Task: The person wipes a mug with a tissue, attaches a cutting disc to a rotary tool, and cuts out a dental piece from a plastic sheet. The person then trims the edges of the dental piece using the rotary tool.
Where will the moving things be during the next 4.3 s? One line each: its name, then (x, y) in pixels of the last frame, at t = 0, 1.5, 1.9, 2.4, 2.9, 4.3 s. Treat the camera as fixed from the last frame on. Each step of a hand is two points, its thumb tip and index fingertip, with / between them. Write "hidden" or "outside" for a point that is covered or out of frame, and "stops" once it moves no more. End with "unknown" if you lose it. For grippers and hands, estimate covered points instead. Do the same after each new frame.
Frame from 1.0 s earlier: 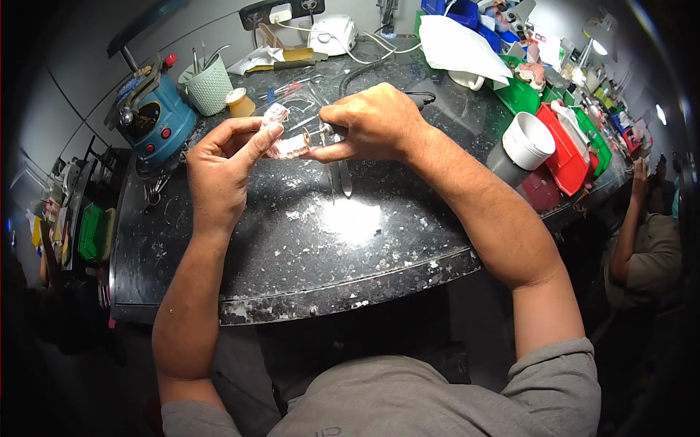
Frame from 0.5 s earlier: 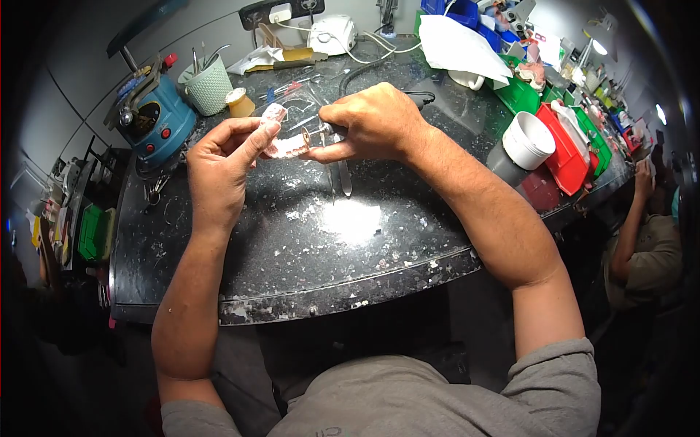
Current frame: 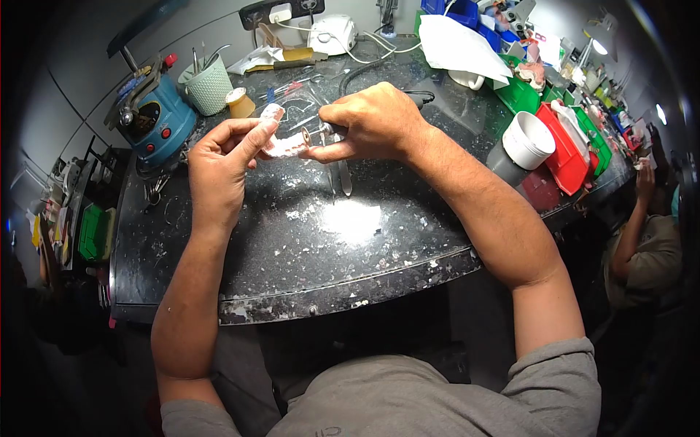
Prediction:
clear and pink dental piece: (279, 139) (279, 147) (285, 126) stops
rotary tool with cutting disc: (337, 131) (329, 144) (335, 108) (340, 111) stops
left hand: (268, 126)/(267, 125) (272, 133)/(283, 156) (275, 146)/(277, 121) (280, 144)/(287, 116) (274, 146)/(287, 120) (273, 152)/(284, 122)
right hand: (309, 159)/(347, 129) (311, 152)/(292, 125) (307, 133)/(311, 97) (314, 133)/(328, 99) (313, 135)/(330, 104) (312, 137)/(342, 111)

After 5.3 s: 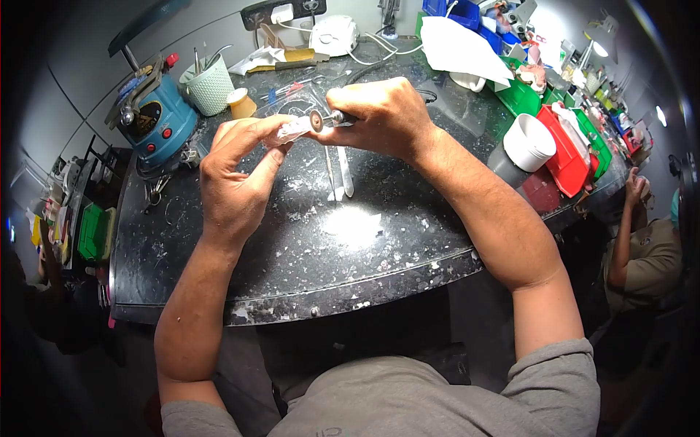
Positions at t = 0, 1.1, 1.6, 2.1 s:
rotary tool with cutting disc: (343, 117) (343, 119) (351, 107) (346, 103)
left hand: (278, 152)/(286, 124) (279, 151)/(283, 120) (276, 152)/(278, 123) (296, 154)/(299, 131)
right hand: (315, 136)/(343, 114) (314, 138)/(346, 117) (312, 133)/(309, 106) (316, 126)/(312, 125)

